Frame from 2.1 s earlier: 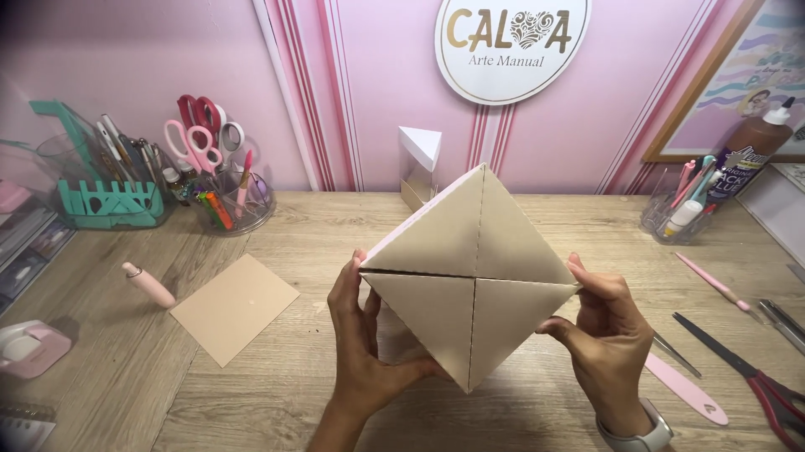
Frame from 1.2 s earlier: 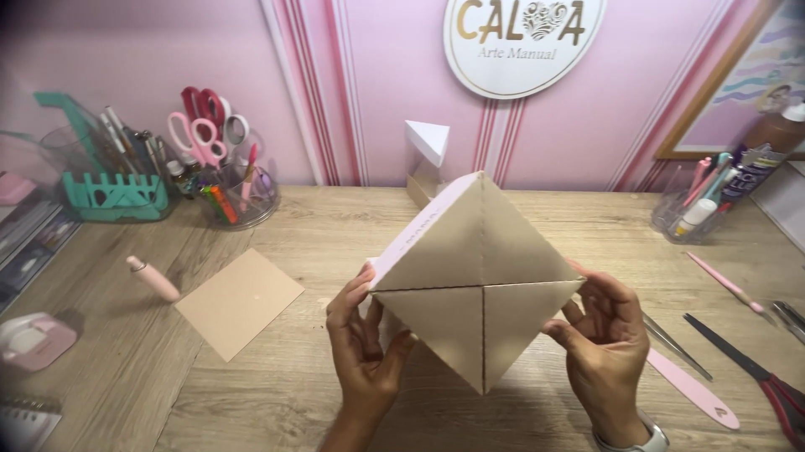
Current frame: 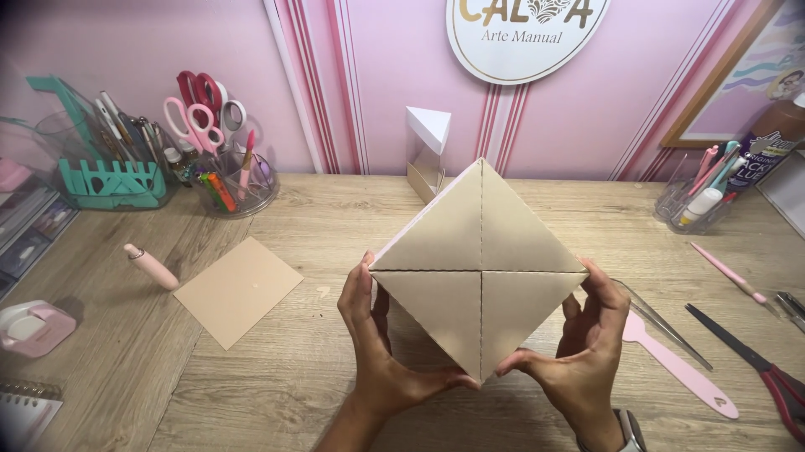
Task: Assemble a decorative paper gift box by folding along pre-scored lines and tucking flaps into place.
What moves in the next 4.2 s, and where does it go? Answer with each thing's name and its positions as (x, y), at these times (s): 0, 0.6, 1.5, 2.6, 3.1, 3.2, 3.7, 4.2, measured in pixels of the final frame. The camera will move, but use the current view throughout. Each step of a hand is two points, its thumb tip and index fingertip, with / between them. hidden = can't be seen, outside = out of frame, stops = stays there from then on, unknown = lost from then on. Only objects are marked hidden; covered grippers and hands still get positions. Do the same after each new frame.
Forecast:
patterned paper gift box with handle: (479, 269) (480, 276) (479, 280) (479, 280) (479, 285) stops
left hand: (474, 389)/(355, 272) (473, 399)/(354, 283) (479, 404)/(348, 292) (473, 400)/(350, 293) (472, 408)/(345, 294) (472, 407)/(343, 296) (479, 408)/(344, 297) (481, 410)/(342, 301)
right hand: (502, 374)/(593, 269) (504, 384)/(598, 277) (508, 399)/(603, 281) (503, 397)/(602, 280) (503, 404)/(602, 287) (503, 403)/(601, 286) (504, 407)/(606, 291) (506, 410)/(606, 291)

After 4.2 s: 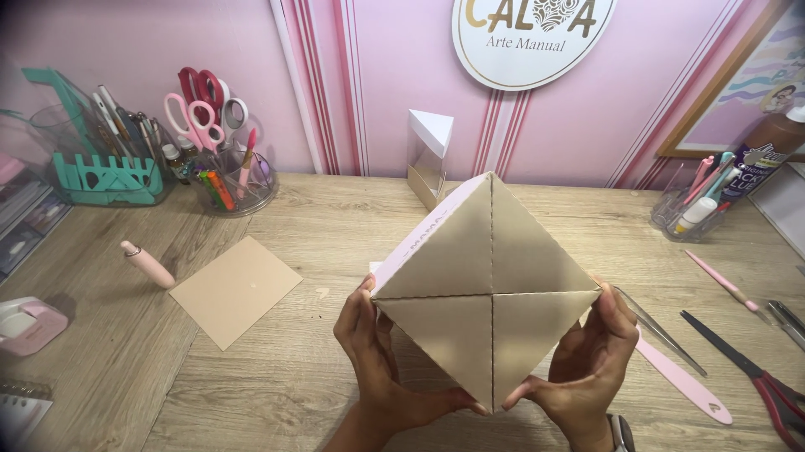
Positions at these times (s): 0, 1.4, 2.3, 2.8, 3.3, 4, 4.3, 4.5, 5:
patterned paper gift box with handle: (487, 290) (455, 262) (455, 272) (457, 274) (459, 269) (461, 258) stops
left hand: (486, 412)/(350, 300) (382, 310)/(363, 259) (448, 377)/(358, 274) (407, 354)/(344, 270) (394, 339)/(386, 337) (399, 331)/(391, 331) (397, 324)/(391, 330) (392, 325)/(389, 331) (397, 327)/(397, 338)
right hand: (509, 412)/(610, 296) (520, 300)/(530, 267) (452, 359)/(526, 259) (476, 353)/(551, 260) (499, 348)/(514, 353) (496, 337)/(515, 341) (496, 336)/(511, 340) (498, 336)/(511, 337) (511, 315)/(522, 326)

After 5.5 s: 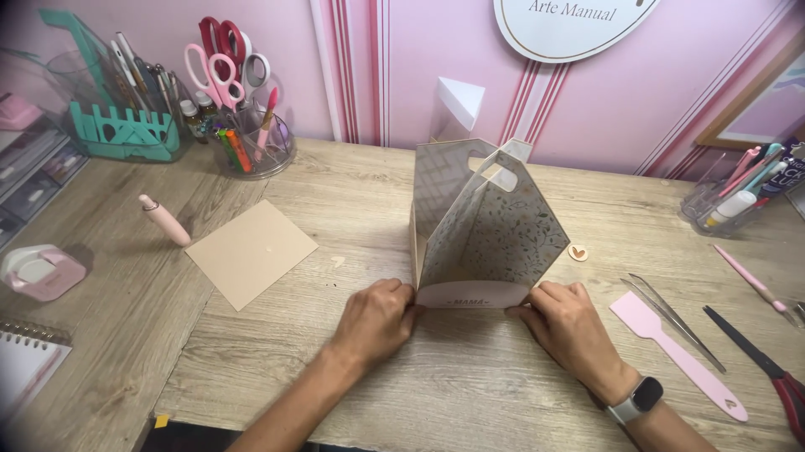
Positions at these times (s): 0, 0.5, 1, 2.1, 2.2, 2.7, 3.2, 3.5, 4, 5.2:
left hand: (416, 306)/(408, 306) (416, 315)/(410, 312) (424, 288)/(380, 203) (406, 300)/(382, 226) (411, 286)/(371, 193) (446, 319)/(377, 214) (436, 305)/(378, 223) (405, 276)/(380, 234) (396, 273)/(392, 270) (407, 279)/(400, 251)
right hand: (510, 312)/(532, 316) (526, 294)/(529, 293) (528, 289)/(529, 264) (517, 283)/(519, 250) (519, 279)/(521, 252) (462, 321)/(555, 230) (460, 313)/(547, 233) (467, 321)/(541, 235) (482, 342)/(550, 233) (480, 324)/(559, 230)

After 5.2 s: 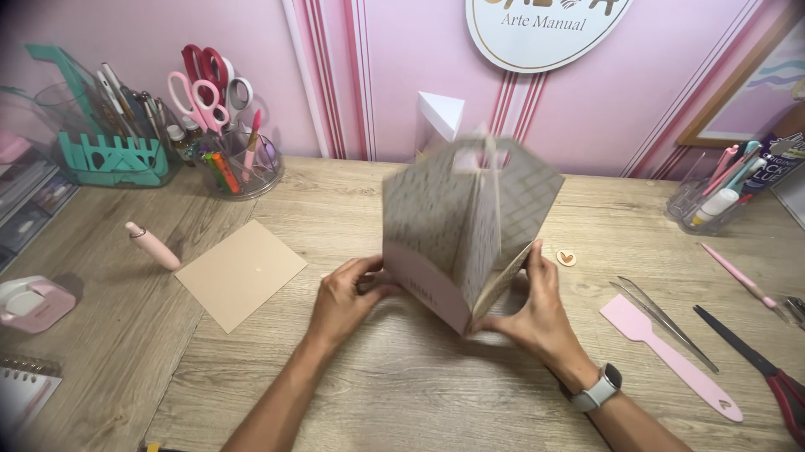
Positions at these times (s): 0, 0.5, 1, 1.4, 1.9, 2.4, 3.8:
patterned paper gift box with handle: (467, 235) (463, 223) stops
left hand: (396, 293)/(387, 266) (453, 327)/(377, 248) (458, 325)/(378, 245) (462, 328)/(376, 240) (455, 333)/(380, 244) (452, 333)/(380, 246) (453, 338)/(373, 239)
right hand: (469, 336)/(544, 238) (464, 327)/(543, 248) (457, 325)/(540, 246) (464, 308)/(539, 243) (525, 270)/(532, 260) stops

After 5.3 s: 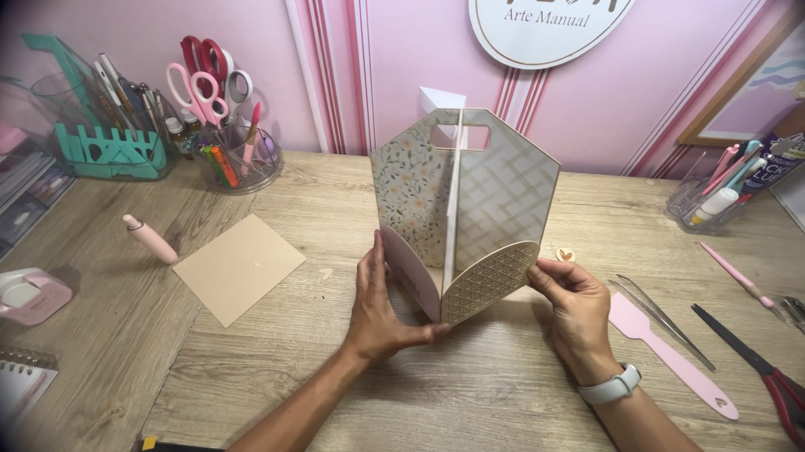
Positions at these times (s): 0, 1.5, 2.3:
left hand: (446, 339)/(373, 233) (371, 273)/(433, 269) (370, 273)/(433, 266)
right hand: (532, 269)/(540, 260) (516, 266)/(519, 231) (519, 260)/(516, 237)

